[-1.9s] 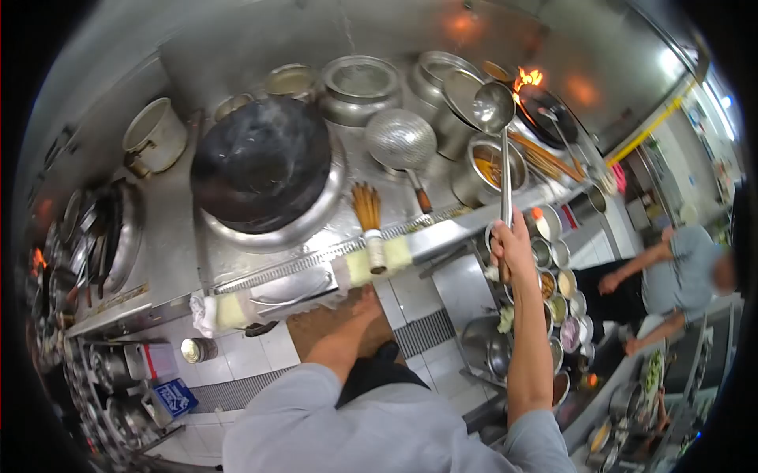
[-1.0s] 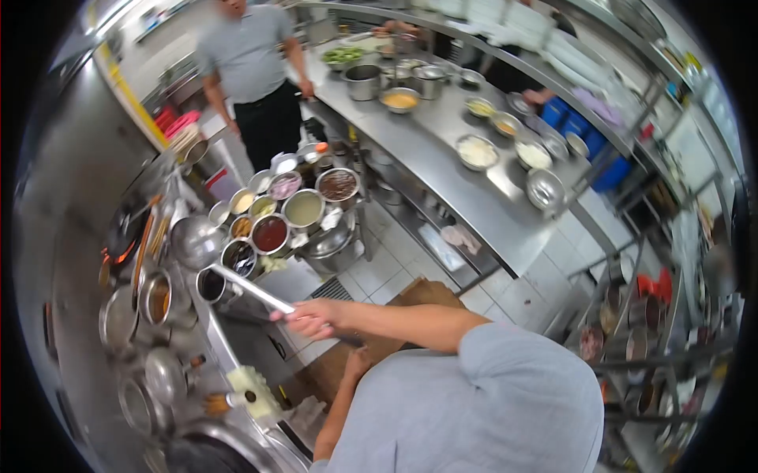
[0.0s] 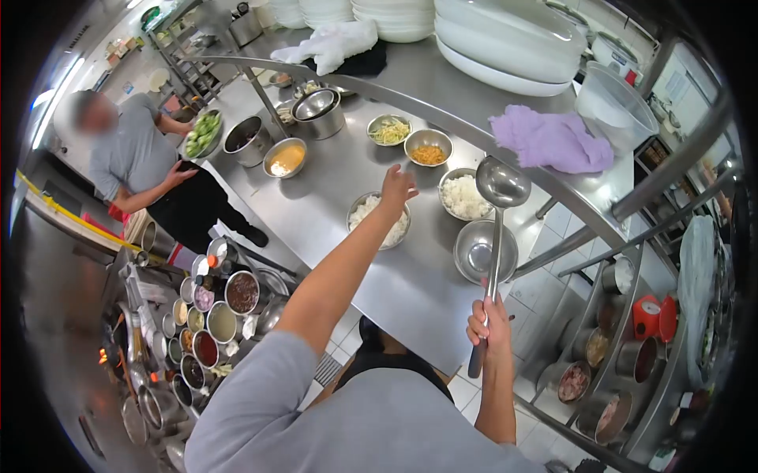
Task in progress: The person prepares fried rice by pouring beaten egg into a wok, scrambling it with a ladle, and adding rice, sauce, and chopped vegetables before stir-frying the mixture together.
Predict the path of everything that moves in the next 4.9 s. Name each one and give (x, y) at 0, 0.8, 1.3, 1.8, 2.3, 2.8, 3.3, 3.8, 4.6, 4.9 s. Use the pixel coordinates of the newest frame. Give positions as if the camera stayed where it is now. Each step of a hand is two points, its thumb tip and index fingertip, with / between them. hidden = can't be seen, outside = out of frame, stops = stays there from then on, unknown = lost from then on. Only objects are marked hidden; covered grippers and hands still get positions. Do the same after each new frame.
long steel ladle: (496, 242) (369, 184) (241, 167) (248, 169) (177, 325) outside hidden hidden hidden hidden
steel bowl of beaten egg: (285, 157) (285, 157) (285, 157) (278, 164) (232, 263) (196, 459) outside outside stops
steel bowl of chopped orange vegetables: (428, 149) (318, 205) (315, 219) stops
left hand: (408, 170)/(403, 164) (301, 211)/(302, 213) (265, 173)/(270, 178) (267, 178)/(267, 182) (224, 280)/(229, 280) (209, 467)/(213, 466) outside outside stops
right hand: (490, 294)/(483, 280) (412, 245)/(403, 231) (292, 207)/(290, 200) (294, 218)/(296, 207) (255, 326)/(250, 316) outside/(202, 469) outside outside stops

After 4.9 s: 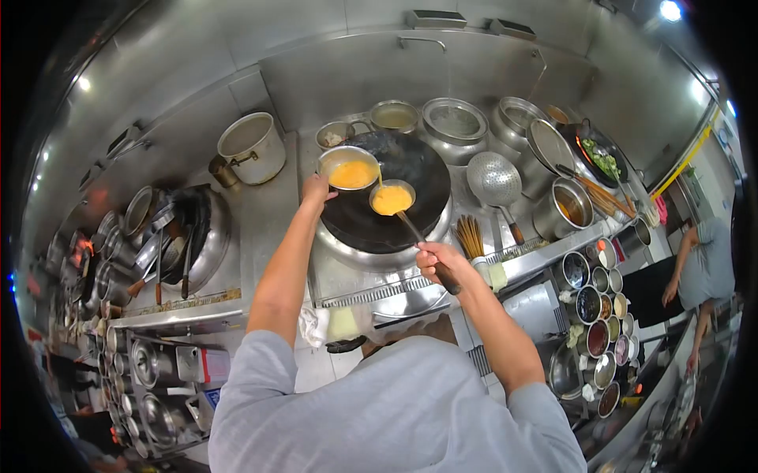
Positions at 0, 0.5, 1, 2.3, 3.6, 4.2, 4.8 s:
long steel ladle: (412, 229) (422, 218) (493, 297) hidden (415, 224) (409, 227) (414, 211)
steel bowl of beaten egg: (349, 169) (388, 146) (621, 289) (649, 442) hidden hidden hidden
steel bowl of chopped orange vegetables: (605, 471) (605, 471) (605, 471) (605, 471) (360, 377) (271, 407) (275, 471)
left hand: (325, 171)/(329, 178) (358, 150)/(357, 159) (590, 271)/(589, 269) (618, 451)/(610, 451) (345, 392)/(346, 396) (277, 428)/(278, 423) outside
right hand: (419, 241)/(422, 248) (437, 266)/(439, 238) (529, 404)/(536, 391) outside (441, 264)/(441, 244) (461, 238)/(449, 220) (469, 210)/(453, 196)

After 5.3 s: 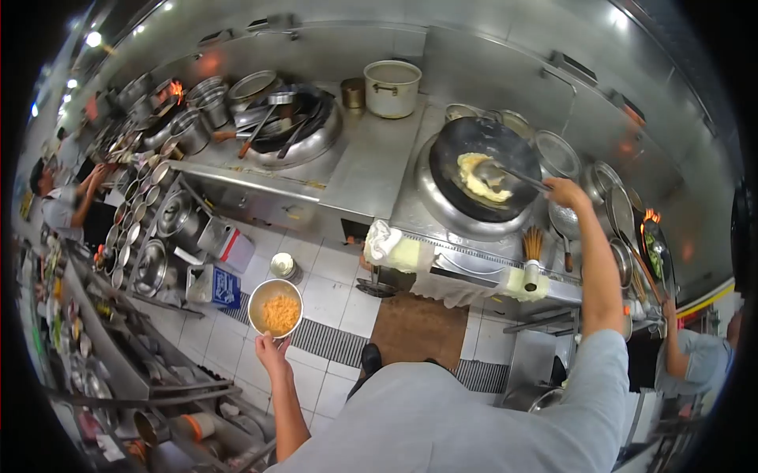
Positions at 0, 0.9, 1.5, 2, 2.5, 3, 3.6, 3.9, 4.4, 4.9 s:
long steel ladle: (516, 176) (528, 187) (515, 175) (507, 176) (515, 197) (518, 190) (507, 204) (501, 210) stops
steel bowl of chopped orange vegetables: (276, 309) (352, 295) (382, 256) (404, 172) (464, 114) (494, 128) (627, 269) outside outside outside
left hand: (265, 328)/(270, 330) (330, 319)/(333, 318) (357, 280)/(357, 283) (374, 191)/(375, 193) (432, 120)/(429, 122) (480, 126)/(483, 123) (605, 257)/(605, 260) (550, 467)/(547, 468) outside (492, 343)/(495, 337)
right hand: (548, 194)/(545, 180) (571, 209)/(565, 192) (555, 208)/(551, 192) (533, 218)/(535, 203) (526, 235)/(536, 217) (525, 232)/(536, 215) (531, 351)/(543, 337) outside outside (495, 464)/(503, 456)

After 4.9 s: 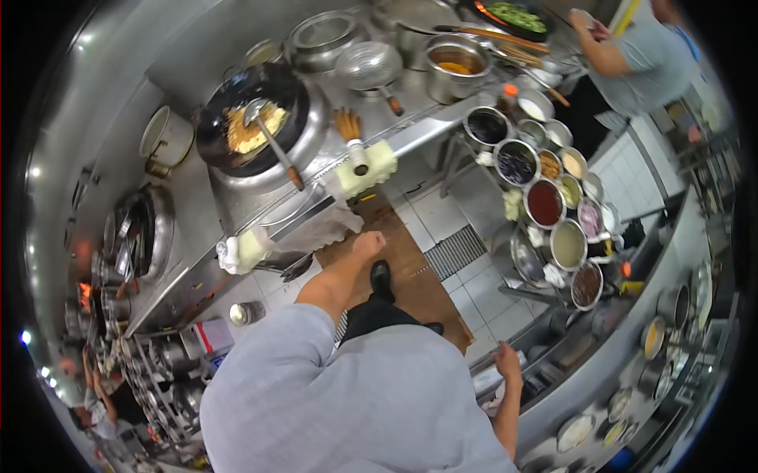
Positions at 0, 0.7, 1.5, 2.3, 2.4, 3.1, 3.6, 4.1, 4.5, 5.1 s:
long steel ladle: (272, 142) (272, 142) (272, 112) (255, 112) (249, 119) (253, 114) (255, 111) (258, 123) (260, 125) (249, 123)
large black wok: (252, 119) (252, 119) (252, 119) (252, 119) (252, 119) (252, 119) (250, 120) (256, 120) (252, 136) (247, 137)
left hand: (383, 245)/(384, 235) (340, 238)/(342, 237) (293, 340)/(288, 334) (226, 333)/(222, 329) (217, 322)/(213, 317) (179, 230)/(174, 221) (228, 166)/(226, 156) (245, 155)/(247, 161) (240, 192)/(236, 197) (240, 198)/(235, 199)
right hand: (495, 352)/(499, 337) (388, 241)/(388, 224) (299, 125)/(295, 109) (265, 113)/(258, 100) (265, 110)/(250, 99) (272, 129)/(273, 114) (282, 121)/(271, 109) (287, 137)/(281, 118) (287, 148)/(272, 127) (276, 150)/(261, 125)

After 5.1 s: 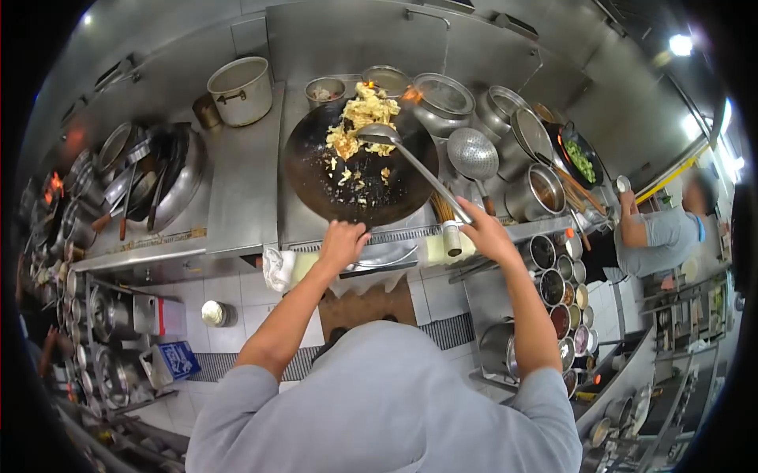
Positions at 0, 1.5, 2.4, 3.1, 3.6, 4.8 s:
long steel ladle: (417, 167) (445, 160) (402, 167) (401, 161) (402, 171) (397, 153)
large black wok: (361, 160) (367, 138) (358, 148) (361, 137) (372, 135) (358, 132)
left hand: (371, 233)/(361, 231) (369, 181)/(367, 178) (373, 197)/(361, 198) (372, 191)/(365, 184) (302, 301)/(302, 296) (365, 186)/(359, 186)
right hand: (463, 223)/(461, 192) (486, 220)/(485, 193) (464, 217)/(456, 188) (436, 204)/(432, 179) (448, 220)/(442, 191) (427, 198)/(422, 172)

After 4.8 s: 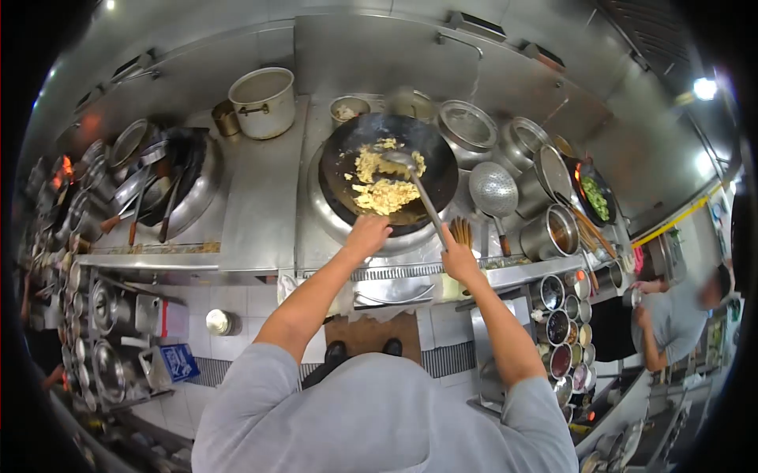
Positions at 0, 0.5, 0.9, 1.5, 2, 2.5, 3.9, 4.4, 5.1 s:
long steel ladle: (423, 192) (430, 215) (429, 212) (441, 226) (500, 233) (491, 259) (491, 259) (491, 259) hidden
large black wok: (388, 171) (388, 174) (387, 200) (389, 191) (401, 205) (408, 265) stops
larger steel bowl of rice: hidden hidden hidden hidden hidden hidden outside (529, 447) (386, 255)
smaller steel bowl of rice: hidden hidden hidden hidden hidden hidden outside outside (520, 286)
left hand: (391, 226)/(384, 225) (388, 232)/(378, 233) (384, 278)/(372, 274) (387, 257)/(375, 262) (429, 289)/(418, 288) (445, 364)/(452, 343) outside (526, 431)/(522, 429) (383, 255)/(386, 251)
right hand: (451, 244)/(449, 216) (470, 282)/(471, 253) (460, 277)/(462, 249) (463, 308)/(472, 279) (484, 280)/(500, 265) (482, 364)/(495, 351) outside outside (532, 316)/(531, 317)

